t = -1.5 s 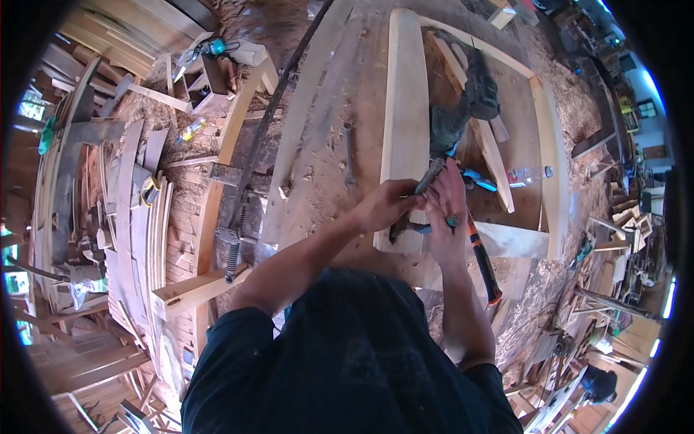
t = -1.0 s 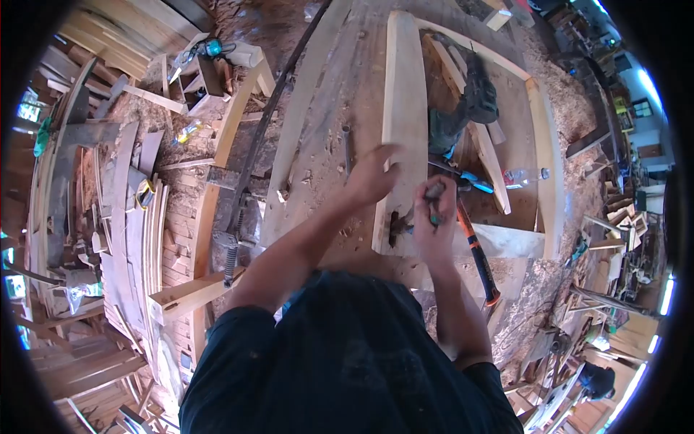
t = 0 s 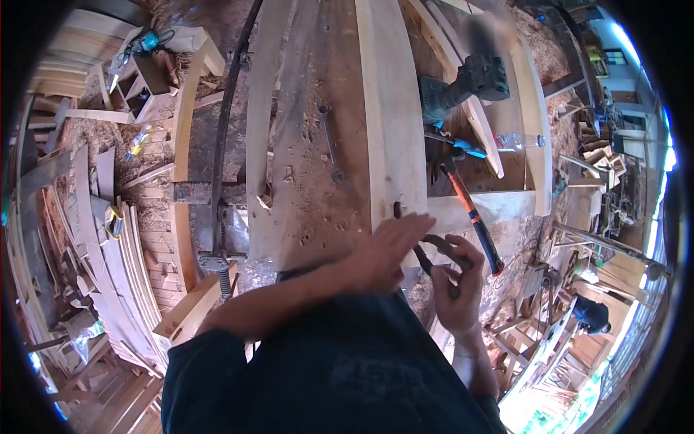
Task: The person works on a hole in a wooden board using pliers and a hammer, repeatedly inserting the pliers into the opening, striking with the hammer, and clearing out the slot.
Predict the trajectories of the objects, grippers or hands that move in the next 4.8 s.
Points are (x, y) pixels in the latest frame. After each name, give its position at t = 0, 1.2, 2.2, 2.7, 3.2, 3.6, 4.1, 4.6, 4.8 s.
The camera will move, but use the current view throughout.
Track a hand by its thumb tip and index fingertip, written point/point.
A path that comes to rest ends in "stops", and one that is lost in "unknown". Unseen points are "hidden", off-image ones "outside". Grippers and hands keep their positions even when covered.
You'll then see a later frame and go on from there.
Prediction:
metal pliers with worn grips: (427, 252) (409, 264) (402, 259) (393, 264) (392, 263) (396, 259) (390, 268) (385, 266) (388, 259)
left hand: (405, 266)/(431, 226) (415, 150)/(412, 118) (410, 79)/(396, 51) (406, 36)/(387, 16) stops
right hand: (434, 271)/(454, 248) (408, 301)/(406, 303) (401, 291)/(403, 296) (401, 292)/(399, 295) (395, 289)/(397, 289) (399, 297)/(393, 298) (390, 291)/(392, 292) (384, 293)/(388, 291) (388, 291)/(386, 287)

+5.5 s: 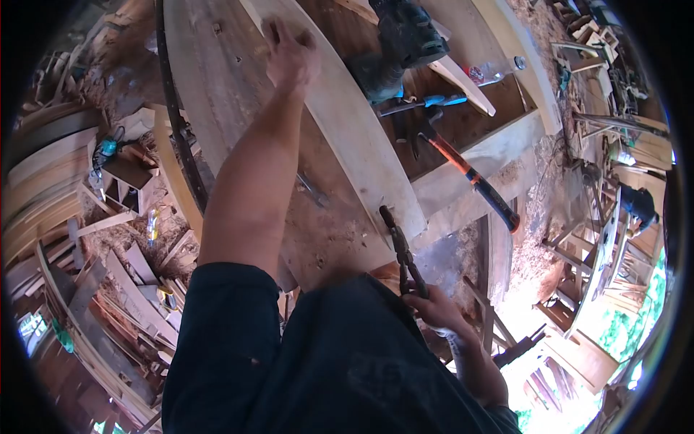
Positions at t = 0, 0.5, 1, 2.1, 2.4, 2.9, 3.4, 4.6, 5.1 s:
metal pliers with worn grips: (404, 258) (406, 251) (396, 255) (387, 248) (385, 243) (379, 239) (377, 237) (368, 234) (369, 234)
orange and black claw hammer: (467, 171) (467, 171) (467, 171) (467, 171) (467, 171) (467, 171) (467, 171) (465, 169) (535, 247)
left hand: (307, 32)/(277, 19) (310, 33)/(279, 21) (310, 32)/(278, 16) (372, 259)/(372, 260) (371, 252)/(368, 251) (372, 242)/(357, 236) (372, 255)/(356, 229) (348, 252)/(337, 230) (352, 252)/(339, 229)
right hand: (404, 300)/(402, 290) (412, 291)/(426, 271) (391, 287)/(419, 258) (383, 288)/(372, 262) (380, 276)/(363, 266) (347, 278)/(324, 270) (374, 287)/(370, 266) (500, 229)/(501, 200) (628, 294)/(633, 273)

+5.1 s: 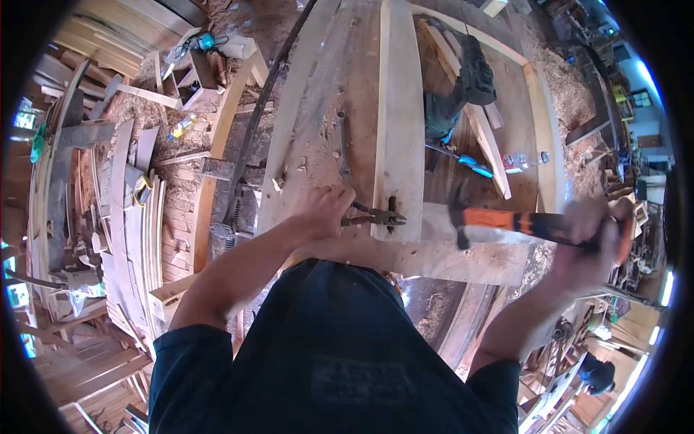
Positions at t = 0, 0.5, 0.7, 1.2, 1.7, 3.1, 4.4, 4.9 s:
metal pliers with worn grips: (369, 217) (367, 216) (363, 217) (364, 219) (364, 221) (363, 200) stops
orange and black claw hammer: (524, 222) (391, 198) (384, 212) (352, 183) (379, 201) (353, 132) (390, 194) (391, 184)
left hand: (345, 225)/(348, 197) (341, 226)/(348, 198) (349, 226)/(351, 198) (345, 209)/(349, 182) (349, 225)/(356, 198) (347, 203)/(355, 180) (345, 206)/(354, 185) (337, 211)/(347, 187)
right hand: (613, 227)/(613, 215) (319, 115)/(330, 118) (292, 150)/(299, 148) (312, 157)/(313, 146) (314, 120)/(313, 117) (315, 74)/(327, 96) (328, 92)/(342, 123) (327, 91)/(340, 110)

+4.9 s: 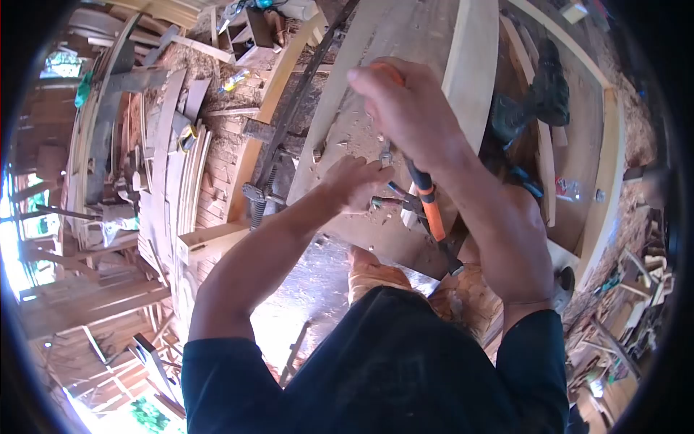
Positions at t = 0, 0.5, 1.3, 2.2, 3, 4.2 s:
metal pliers with worn grips: (396, 199) (392, 209) (392, 212) (399, 216) (389, 219) (404, 235)
orange and black claw hammer: (424, 189) (418, 220) (413, 208) (418, 218) (383, 210) (488, 199)
left hand: (367, 199)/(383, 176) (372, 208)/(383, 186) (367, 216)/(376, 193) (367, 214)/(383, 189) (373, 214)/(386, 198) (394, 272)/(386, 253)
right hand: (355, 80)/(371, 103) (333, 113)/(354, 136) (330, 98)/(350, 120) (345, 111)/(368, 136) (279, 179)/(301, 193) (529, 264)/(532, 257)

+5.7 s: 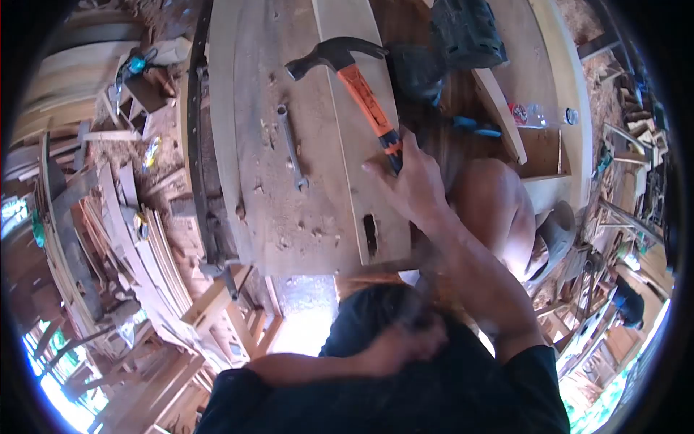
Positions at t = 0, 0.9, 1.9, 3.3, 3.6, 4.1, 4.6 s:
metal pliers with worn grips: (418, 304) (319, 262) (298, 222) (301, 235) (333, 278) (390, 297) (377, 274)
orange and black claw hammer: (382, 125) (378, 128) (408, 303) (462, 219) (466, 230) stops
left hand: (439, 336)/(431, 336) (337, 286)/(331, 257) (324, 241)/(285, 213) (299, 248)/(293, 233) (345, 302)/(337, 283) (329, 251)/(326, 243) (385, 108)/(377, 85)
right hand: (368, 168)/(396, 130) (398, 190)/(415, 171) (398, 349)/(406, 333) (466, 251)/(481, 235) (366, 330)/(382, 291) (375, 327)/(388, 318) (366, 324)/(384, 309)

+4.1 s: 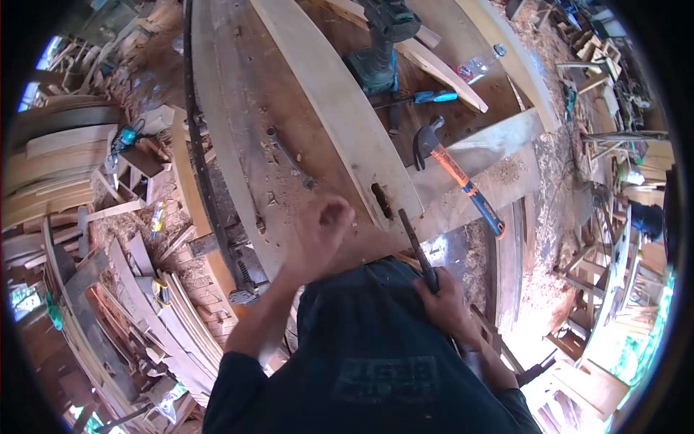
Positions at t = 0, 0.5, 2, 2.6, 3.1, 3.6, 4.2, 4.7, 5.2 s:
metal pliers with worn grips: (419, 252) (399, 231) (402, 229) (419, 248) (404, 249) (399, 249) (398, 244) (396, 244) (400, 234)
left hand: (350, 212)/(345, 209) (357, 96)/(345, 81) (361, 96)/(347, 78) (338, 187)/(338, 177) (367, 205)/(365, 200) (372, 119)/(369, 108) (372, 122)/(369, 110) (383, 175)/(386, 162) (393, 234)/(404, 217)
right hand: (416, 285)/(425, 275) (406, 276)/(418, 260) (409, 276)/(409, 260) (422, 281)/(419, 270) (427, 272)/(398, 264) (427, 270)/(404, 262) (417, 268)/(399, 255) (410, 261)/(376, 248) (423, 243)/(392, 257)

